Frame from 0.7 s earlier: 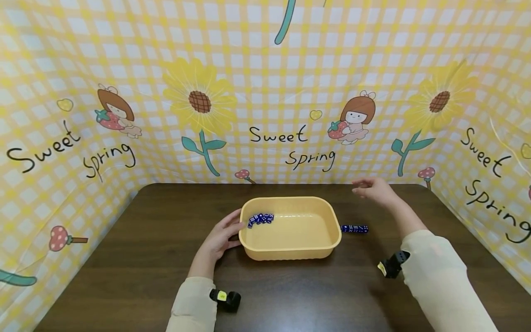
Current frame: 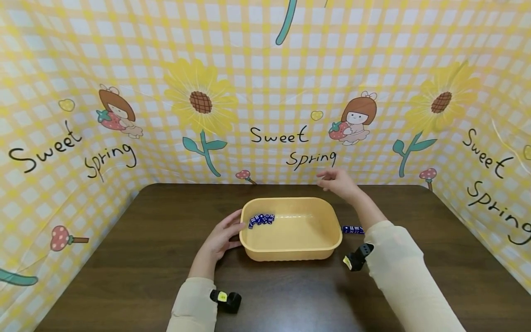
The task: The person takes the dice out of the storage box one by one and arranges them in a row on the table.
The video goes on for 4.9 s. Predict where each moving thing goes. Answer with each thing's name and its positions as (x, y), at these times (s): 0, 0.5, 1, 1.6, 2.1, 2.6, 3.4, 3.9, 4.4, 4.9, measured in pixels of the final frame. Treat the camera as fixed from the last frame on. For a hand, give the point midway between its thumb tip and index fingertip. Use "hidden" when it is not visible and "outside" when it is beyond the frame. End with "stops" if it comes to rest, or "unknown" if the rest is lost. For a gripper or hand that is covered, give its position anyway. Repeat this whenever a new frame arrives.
blue die with white pips: hidden hidden hidden hidden (269, 221) (270, 222) (271, 222) (277, 213) (294, 199) (324, 194)
right hand: (307, 179) (281, 187) (267, 202) (263, 217) (261, 220) (262, 222) (262, 223) (268, 213) (283, 198) (314, 192)

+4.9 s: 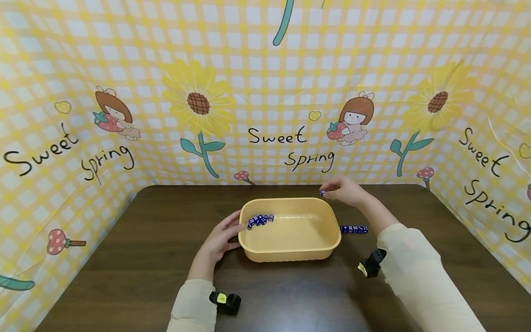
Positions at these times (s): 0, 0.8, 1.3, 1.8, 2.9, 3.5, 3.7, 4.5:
blue die with white pips: (323, 194) (369, 214) (373, 225) (370, 229) stops
right hand: (313, 192) (359, 211) (362, 224) (360, 229) (364, 213) (351, 185) (339, 181) (285, 187)

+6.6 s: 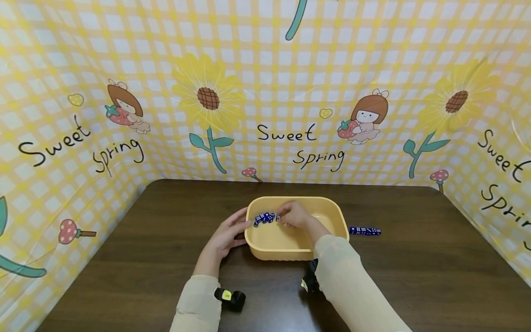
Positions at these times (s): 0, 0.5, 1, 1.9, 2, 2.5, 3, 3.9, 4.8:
blue die with white pips: (279, 218) (279, 220) (279, 216) (306, 189) (314, 188) (349, 190) (377, 213) (386, 232) (384, 232)
right hand: (269, 217) (268, 220) (269, 216) (297, 189) (303, 188) (338, 191) (366, 211) (373, 231) (379, 223)

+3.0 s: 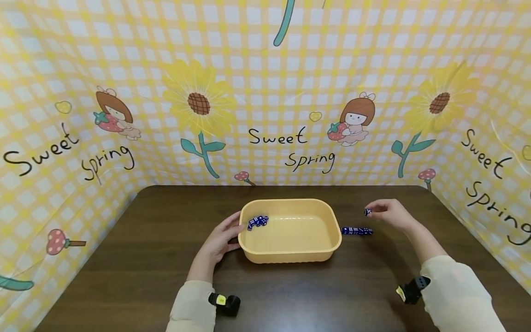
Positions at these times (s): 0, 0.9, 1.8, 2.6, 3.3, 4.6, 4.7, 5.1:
blue die with white pips: (368, 212) (377, 231) stops
right hand: (357, 211) (365, 230) (370, 222) (345, 186) (299, 183) (256, 218) stops

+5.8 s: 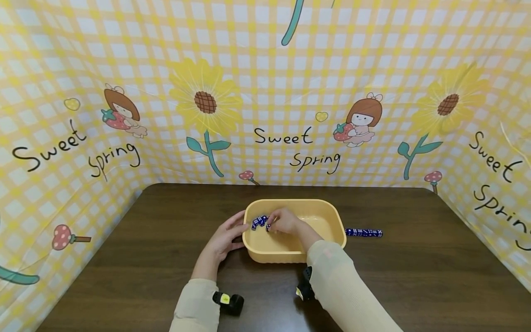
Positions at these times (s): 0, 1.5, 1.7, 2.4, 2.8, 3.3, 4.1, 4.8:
blue die with white pips: (268, 227) (293, 201) (304, 197) (361, 200) (381, 215) (388, 228) (387, 233) (386, 234)
right hand: (260, 226) (284, 202) (294, 198) (350, 201) (371, 214) (377, 226) (376, 232) (379, 227)

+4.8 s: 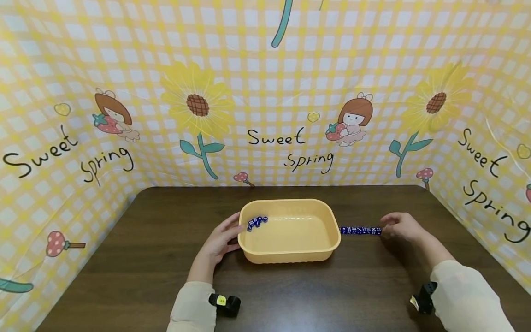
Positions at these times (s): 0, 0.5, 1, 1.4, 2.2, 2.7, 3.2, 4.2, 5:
right hand: (372, 225) (366, 199) (335, 180) (313, 179) (266, 197) (257, 214) (256, 218) (260, 224) (257, 222)

